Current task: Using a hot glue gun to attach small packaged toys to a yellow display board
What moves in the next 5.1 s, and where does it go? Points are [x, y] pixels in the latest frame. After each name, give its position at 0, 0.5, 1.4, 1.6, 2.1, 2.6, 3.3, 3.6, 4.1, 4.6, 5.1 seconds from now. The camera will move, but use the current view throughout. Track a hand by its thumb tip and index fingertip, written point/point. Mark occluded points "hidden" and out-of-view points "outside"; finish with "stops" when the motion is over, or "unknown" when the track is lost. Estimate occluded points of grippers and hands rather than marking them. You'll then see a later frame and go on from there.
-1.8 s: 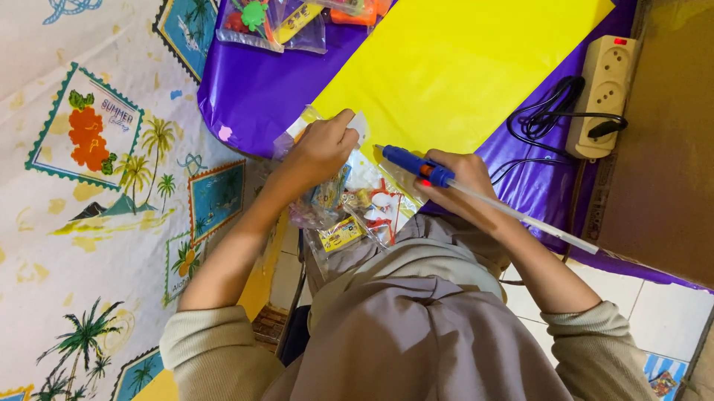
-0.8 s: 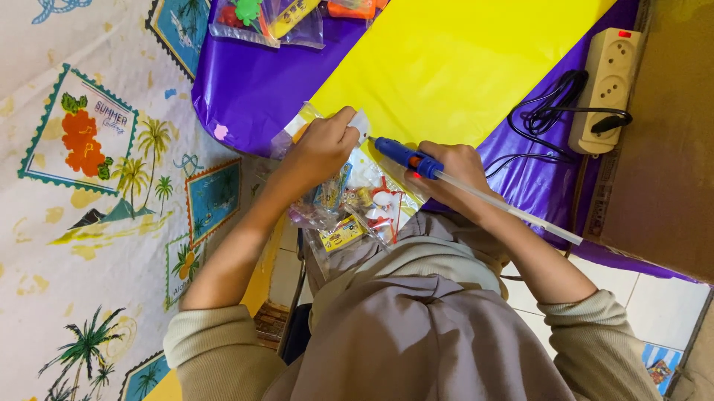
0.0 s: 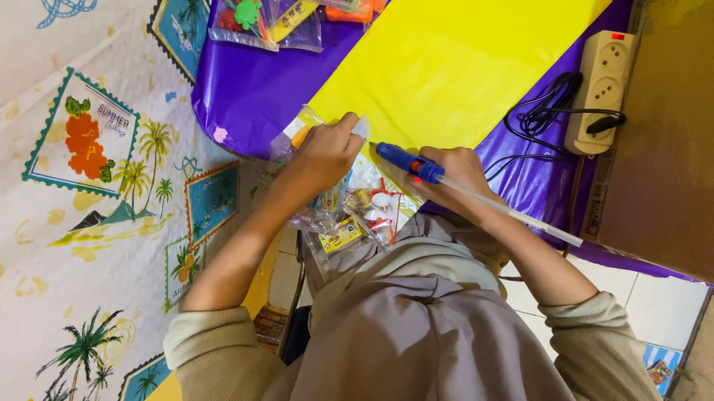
blue hot glue gun: [416, 165] [416, 167] [406, 143] [441, 133] [471, 137] [480, 142] [471, 144] [466, 146] [471, 149] stops
toy packet with blue box and white header: [348, 197] [348, 198] [351, 201] [351, 204] [343, 202] [344, 200] [342, 198] [341, 193] [340, 193] [337, 193] [332, 194]
left hand: [349, 142]/[354, 141] [352, 142]/[355, 142] [358, 144]/[361, 131] [364, 151]/[363, 140] [382, 172]/[375, 154] [390, 177]/[364, 144] [384, 174]/[362, 148] [379, 166]/[366, 145] [384, 168]/[370, 137] [373, 176]/[377, 148] [371, 171]/[368, 152]
right hand: [412, 182]/[422, 171] [414, 185]/[420, 172] [411, 168]/[425, 153] [438, 162]/[461, 152] [451, 163]/[478, 155] [464, 164]/[482, 159] [453, 165]/[472, 159] [449, 164]/[467, 159] [458, 169]/[470, 167] stops

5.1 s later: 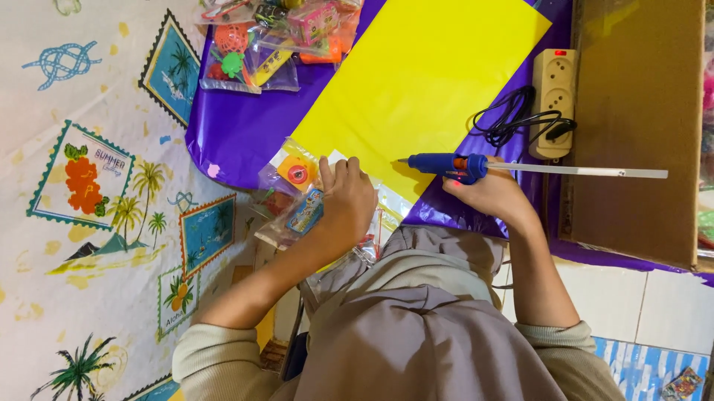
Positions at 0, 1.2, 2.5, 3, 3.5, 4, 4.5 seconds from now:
blue hot glue gun: [455, 166] [415, 190] stops
toy packet with blue box and white header: [329, 216] [341, 222] stops
left hand: [366, 194]/[361, 176] [360, 174]/[356, 173] stops
right hand: [445, 186]/[453, 183] [413, 206]/[419, 192] [415, 206]/[420, 199] [418, 207]/[421, 200] [419, 209]/[425, 204] stops

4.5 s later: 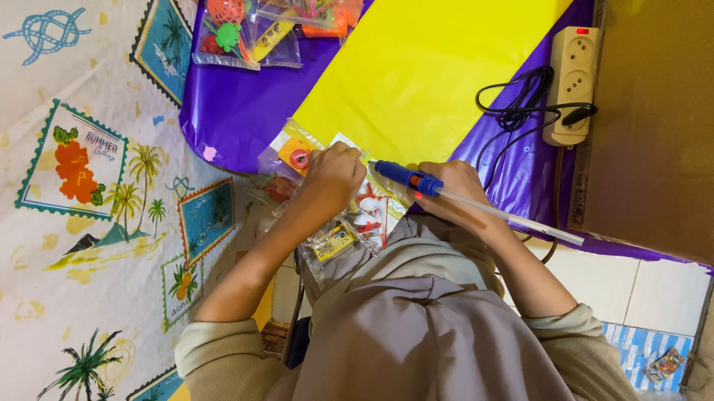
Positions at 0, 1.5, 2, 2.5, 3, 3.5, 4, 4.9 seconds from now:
blue hot glue gun: [415, 178] [455, 172] [519, 210] [561, 236] [594, 258] [570, 239] [531, 220] [456, 188]
toy packet with blue box and white header: [339, 208] [336, 206] [336, 216] [335, 217] [326, 209] [325, 210] [331, 211] [324, 202]
left hand: [360, 158]/[357, 153] [384, 184]/[366, 159] [390, 194]/[370, 165] [387, 203]/[375, 167] [381, 210]/[364, 172] [375, 203]/[358, 174] [380, 191]/[364, 172] [358, 167]/[354, 171]
right hand: [420, 186]/[429, 191] [446, 190]/[460, 185] [493, 206]/[503, 207] [539, 225]/[547, 227] [566, 231]/[578, 229] [543, 223]/[553, 218] [504, 212]/[513, 211] [445, 192]/[454, 191]

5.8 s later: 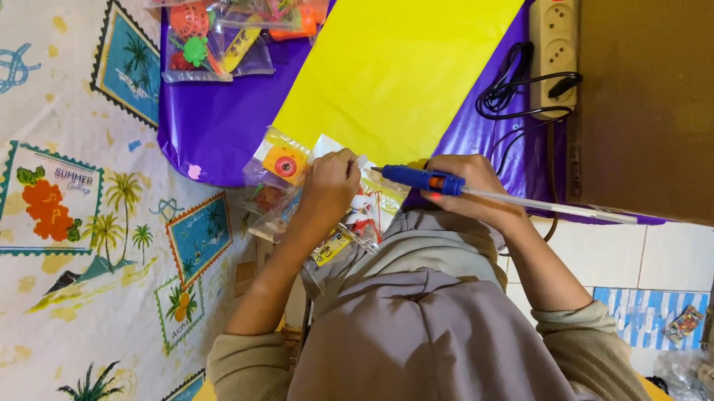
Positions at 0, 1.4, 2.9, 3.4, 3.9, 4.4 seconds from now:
blue hot glue gun: [430, 180] [423, 184] [439, 145] [410, 136] [417, 136] [429, 133]
left hand: [357, 165]/[354, 163] [361, 167]/[359, 160] [381, 186]/[370, 174] [380, 183]/[367, 160] [386, 183]/[364, 161] [388, 190]/[371, 154]
right hand: [426, 192]/[434, 183] [429, 194]/[429, 183] [420, 163]/[430, 159] [397, 153]/[403, 154] [405, 156]/[408, 158] [416, 150]/[416, 149]

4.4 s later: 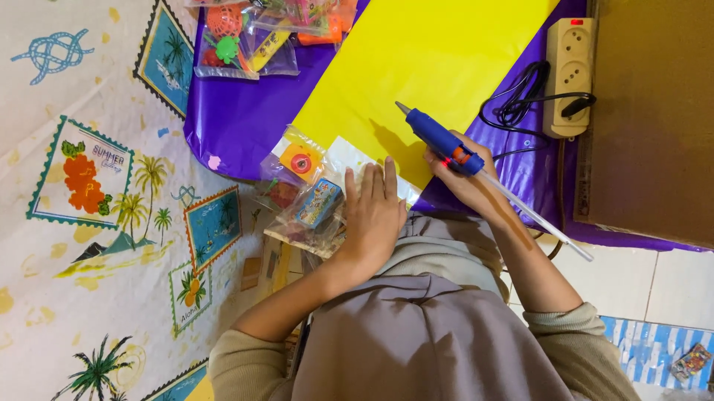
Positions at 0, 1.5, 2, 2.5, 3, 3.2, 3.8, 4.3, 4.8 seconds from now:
blue hot glue gun: [448, 145] [423, 151] [427, 151] stops
toy packet with blue box and white header: [345, 208] [340, 211] [338, 210] [331, 214] stops
left hand: [402, 197]/[389, 161] [342, 174]/[333, 167] [342, 168]/[334, 166] [360, 168]/[341, 154] [354, 157]/[339, 152] [346, 150]/[337, 149] [353, 152]/[339, 150] [347, 143]/[338, 143] [344, 139]/[337, 139]
right hand: [433, 160]/[433, 160] [445, 146]/[433, 137] [469, 148]/[437, 131] [392, 192]/[376, 177] [405, 190]/[384, 181] [405, 188]/[385, 181] [390, 179]/[371, 171] [401, 183]/[383, 177] [407, 185]/[391, 180]

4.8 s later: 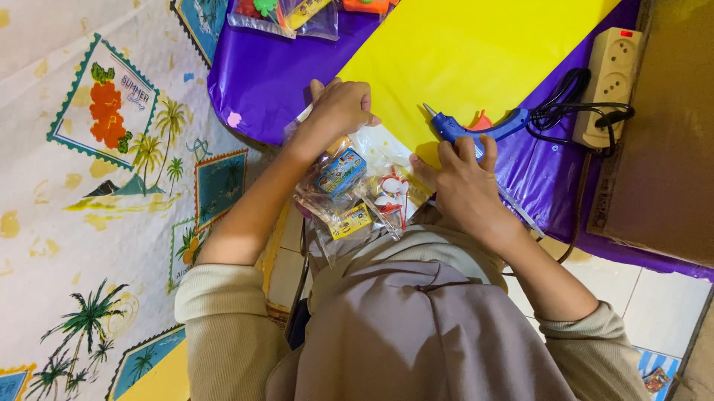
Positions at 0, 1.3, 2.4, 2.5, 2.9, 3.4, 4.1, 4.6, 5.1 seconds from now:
toy packet with red box: hidden hidden outside outside outside outside outside [696, 161] outside
left hand: [375, 118]/[367, 117] [369, 124]/[355, 111] [618, 185]/[711, 158] [637, 200]/outside [615, 202]/[702, 193] [634, 205]/[675, 188] [608, 199]/[645, 194] [624, 209]/[648, 196] [585, 192]/[620, 191]
right hand: [435, 173]/[419, 166] [401, 160]/[382, 150] [633, 258]/[640, 215] [693, 264]/[705, 218] outside [690, 196]/[704, 165] [712, 184]/outside [680, 192]/[670, 173] outside

